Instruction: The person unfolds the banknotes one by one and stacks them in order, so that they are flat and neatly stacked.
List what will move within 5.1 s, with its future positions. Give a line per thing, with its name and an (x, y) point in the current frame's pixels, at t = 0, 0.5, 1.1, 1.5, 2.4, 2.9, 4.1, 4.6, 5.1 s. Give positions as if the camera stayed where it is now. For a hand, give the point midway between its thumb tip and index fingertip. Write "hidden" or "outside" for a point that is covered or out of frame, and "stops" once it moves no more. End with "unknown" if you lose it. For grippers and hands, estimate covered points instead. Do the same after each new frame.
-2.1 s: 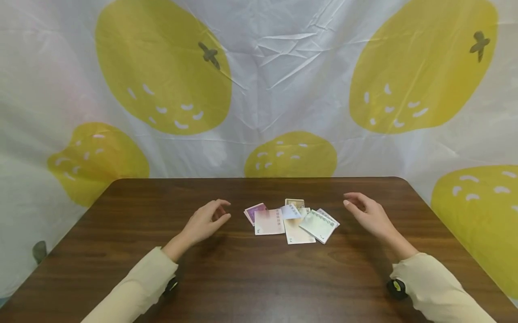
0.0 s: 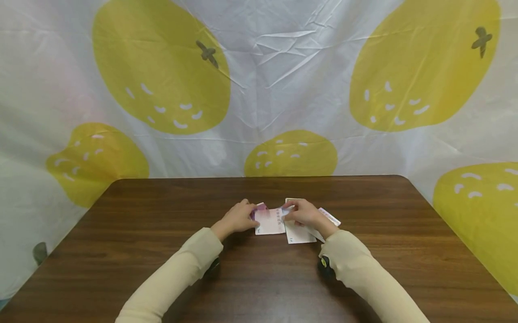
pink 100 banknote: (270, 222) (269, 222) (269, 220) (267, 214) (281, 205) (288, 211) (279, 205) (279, 204) (284, 213)
left hand: (262, 214) (262, 215) (259, 206) (256, 204) (267, 206) (277, 209) (271, 212) (272, 209) (266, 203)
right hand: (285, 211) (283, 212) (281, 207) (280, 204) (296, 198) (301, 204) (302, 201) (305, 203) (309, 205)

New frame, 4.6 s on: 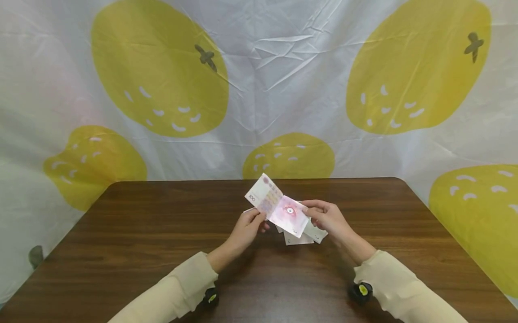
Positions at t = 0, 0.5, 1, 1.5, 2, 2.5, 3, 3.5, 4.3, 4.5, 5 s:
pink 100 banknote: (277, 206) (282, 215) (287, 227) (294, 240) (296, 257) (295, 269) stops
left hand: (270, 211) (264, 205) (264, 211) (270, 225) (272, 241) (271, 249) (269, 252) (268, 251) (278, 231) (281, 228) (293, 223)
right hand: (303, 205) (307, 207) (310, 213) (314, 222) (315, 234) (314, 246) (314, 249) (315, 248) (330, 216) (331, 216) (327, 217)

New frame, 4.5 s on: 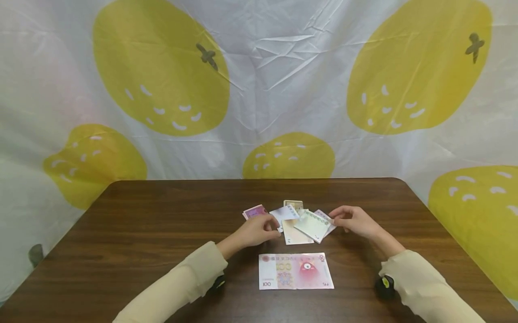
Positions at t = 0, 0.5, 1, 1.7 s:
left hand: (281, 228) (293, 222) stops

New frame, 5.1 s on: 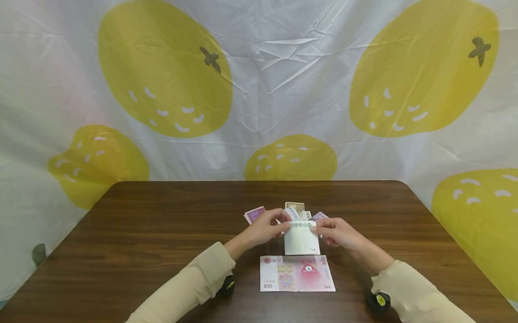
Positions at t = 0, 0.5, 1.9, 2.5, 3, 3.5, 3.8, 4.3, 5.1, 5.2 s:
green 50 banknote: (301, 238) (300, 239) (296, 243) (299, 253) (299, 263) (298, 270) stops
left hand: (292, 222) (290, 222) (277, 226) (278, 235) (278, 245) (276, 250) (275, 252) (273, 254) (276, 242) (277, 240)
right hand: (312, 228) (315, 230) (320, 226) (321, 232) (321, 242) (319, 248) (319, 251) (318, 254) (319, 239) (319, 237)

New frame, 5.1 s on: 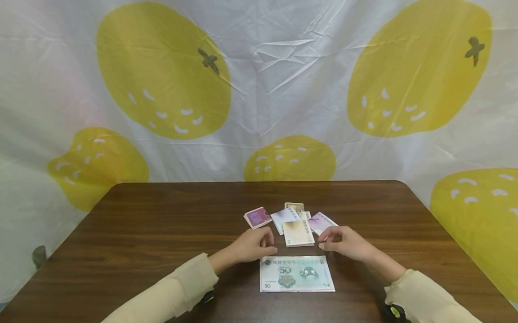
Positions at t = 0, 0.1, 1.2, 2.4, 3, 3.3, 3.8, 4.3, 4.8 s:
tan 20 banknote: (298, 233) (298, 233) (298, 233) (299, 234) (300, 234) (301, 230) (301, 218) (303, 216) (302, 224)
left hand: (276, 243) (277, 241) (286, 225) (289, 227) (286, 221) (287, 220) (285, 215) (286, 217) (290, 217)
right hand: (319, 239) (319, 237) (311, 223) (310, 223) (310, 217) (310, 215) (313, 210) (316, 209) (315, 214)

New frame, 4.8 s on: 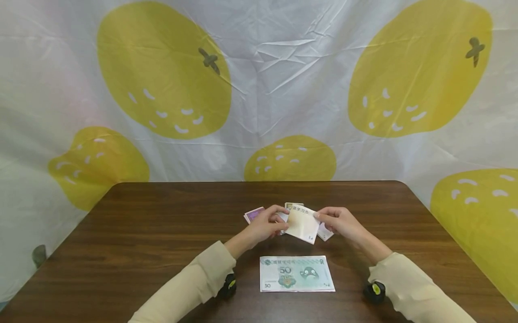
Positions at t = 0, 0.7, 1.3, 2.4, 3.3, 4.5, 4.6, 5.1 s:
tan 20 banknote: (303, 223) (303, 238) (301, 241) (297, 244) (298, 257) (296, 271) stops
left hand: (290, 217) (294, 221) (290, 221) (281, 224) (282, 237) (276, 250) stops
right hand: (315, 214) (312, 224) (311, 226) (319, 226) (318, 236) (315, 250) (315, 250) (316, 254)

